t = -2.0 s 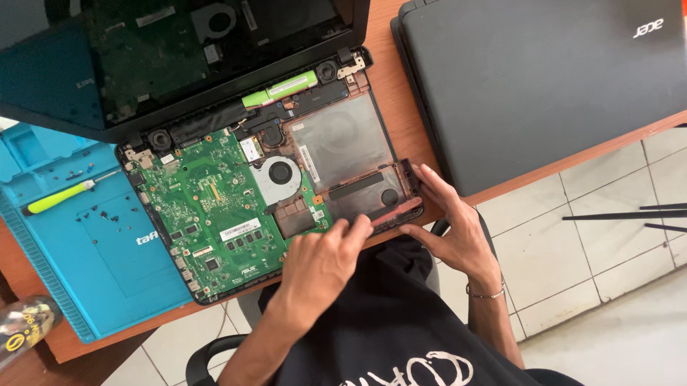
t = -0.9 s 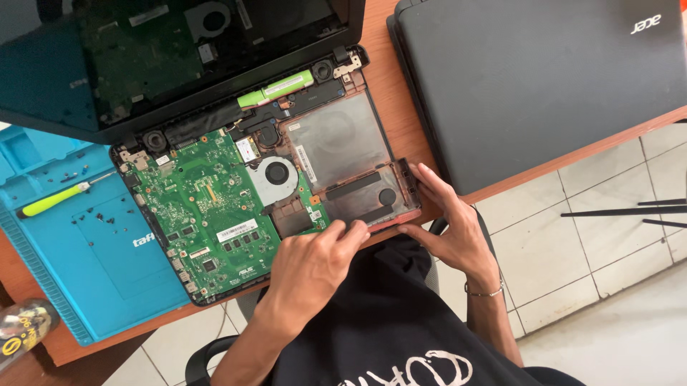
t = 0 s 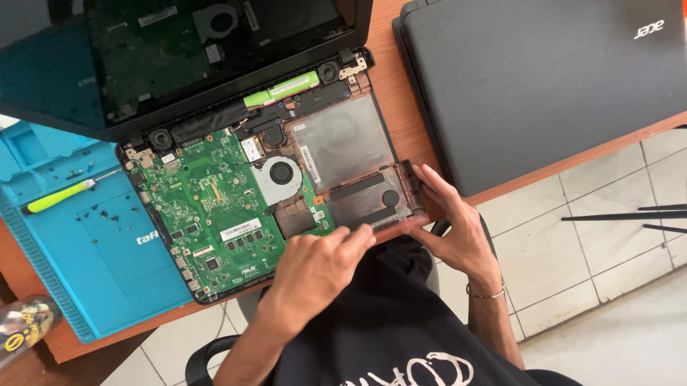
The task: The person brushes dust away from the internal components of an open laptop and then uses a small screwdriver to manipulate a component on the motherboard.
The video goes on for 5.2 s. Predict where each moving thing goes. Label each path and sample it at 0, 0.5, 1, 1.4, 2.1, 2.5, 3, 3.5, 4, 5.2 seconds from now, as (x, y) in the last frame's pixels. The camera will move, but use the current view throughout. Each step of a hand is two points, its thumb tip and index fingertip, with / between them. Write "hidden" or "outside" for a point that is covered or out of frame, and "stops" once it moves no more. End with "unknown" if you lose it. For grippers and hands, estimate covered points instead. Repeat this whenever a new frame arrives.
red toothbrush: (381, 235) (372, 218) (347, 201) (352, 214) (401, 239) (411, 238) (427, 231) (422, 232) (422, 230) (412, 231)
left hand: (371, 243)/(357, 240) (362, 225)/(347, 226) (334, 209)/(331, 205) (335, 233)/(335, 230) (312, 215)/(314, 208) (305, 211)/(308, 204) (299, 209)/(303, 202) (296, 207)/(301, 200) stops
right hand: (401, 229)/(425, 164) (400, 233)/(425, 164) (399, 217)/(412, 193) (358, 221)/(355, 211) (383, 205)/(388, 195) (385, 212)/(402, 206) (411, 214)/(415, 201) (409, 211)/(415, 202) (406, 209)/(414, 203) (391, 210)/(408, 201)

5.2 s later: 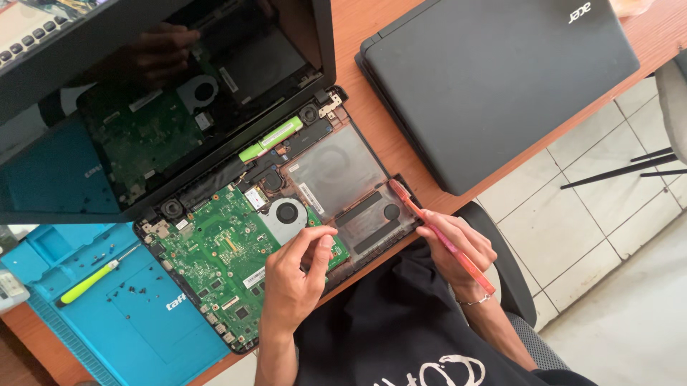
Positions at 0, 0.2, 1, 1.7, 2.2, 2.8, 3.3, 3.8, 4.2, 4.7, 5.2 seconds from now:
red toothbrush: (442, 237) (451, 230) (445, 234) (448, 235) (461, 233) (469, 231) (447, 232) (447, 234) (446, 232) (456, 220) (465, 214)
right hand: (417, 222)/(431, 210) (422, 219)/(434, 207) (416, 218)/(428, 208) (419, 219)/(431, 209) (432, 217)/(447, 206) (441, 210)/(456, 202) (419, 216)/(433, 206) (419, 219)/(433, 209) (420, 216)/(431, 208) (434, 207)/(437, 202) (440, 201)/(444, 193)

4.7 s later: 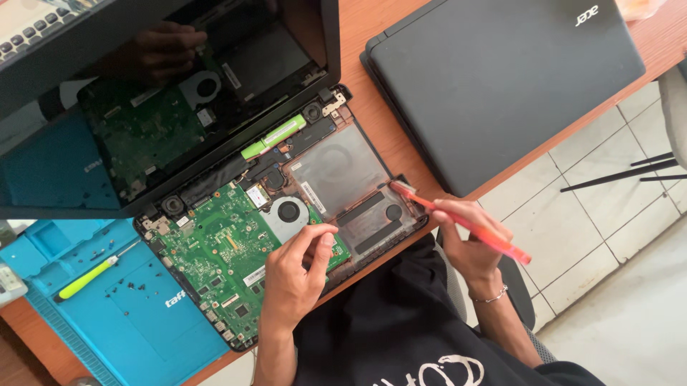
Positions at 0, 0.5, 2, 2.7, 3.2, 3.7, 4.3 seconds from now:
red toothbrush: (459, 221) (469, 214) (469, 205) (471, 208) (472, 213) (472, 218) (473, 220)

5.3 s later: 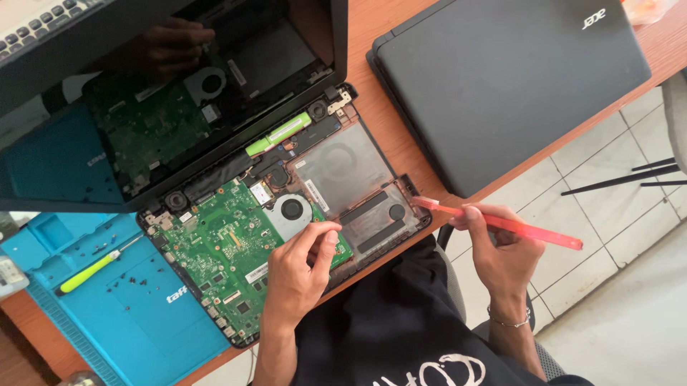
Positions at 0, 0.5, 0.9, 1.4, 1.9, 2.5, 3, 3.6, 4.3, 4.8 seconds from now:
red toothbrush: (495, 222) (490, 225) (480, 215) (471, 209) (488, 198) (466, 183) (478, 198) (474, 204) (464, 205) (478, 198)
right hand: (470, 209)/(468, 205) (465, 211)/(464, 204) (457, 206)/(456, 200) (449, 201)/(446, 196) (464, 185)/(462, 180) (442, 175)/(440, 172) (450, 192)/(446, 187) (443, 197)/(442, 190) (439, 200)/(436, 193) (451, 191)/(450, 184)

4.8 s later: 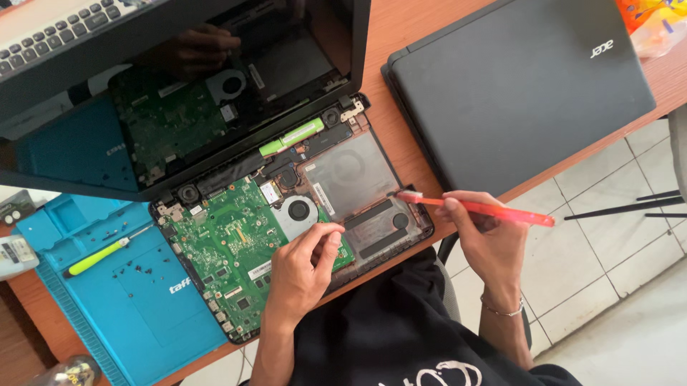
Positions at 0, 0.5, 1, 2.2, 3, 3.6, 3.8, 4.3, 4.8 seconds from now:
red toothbrush: (476, 208) (466, 217) (464, 214) (477, 208) (476, 212) (474, 217) (481, 214) (485, 210) (504, 213)
right hand: (450, 200)/(449, 194) (439, 210)/(439, 201) (441, 208)/(441, 199) (454, 200)/(451, 196) (451, 207)/(448, 206) (452, 216)/(448, 218) (458, 213)/(453, 215) (462, 208)/(458, 210) (476, 209)/(473, 210)

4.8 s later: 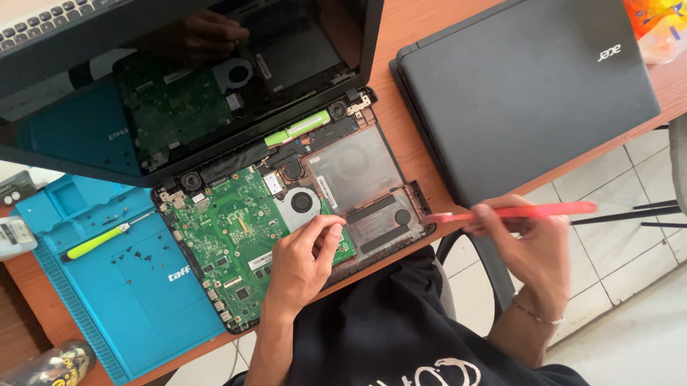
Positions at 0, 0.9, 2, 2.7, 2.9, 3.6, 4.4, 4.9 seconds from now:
red toothbrush: (509, 212) (498, 217) (504, 201) (500, 199) (473, 207) (516, 202) (496, 199) (508, 209)
right hand: (481, 206)/(478, 208) (469, 210)/(467, 214) (477, 197)/(473, 207) (474, 197)/(470, 208) (449, 210)/(449, 221) (488, 195)/(482, 204) (466, 198)/(466, 206) (478, 203)/(478, 211)

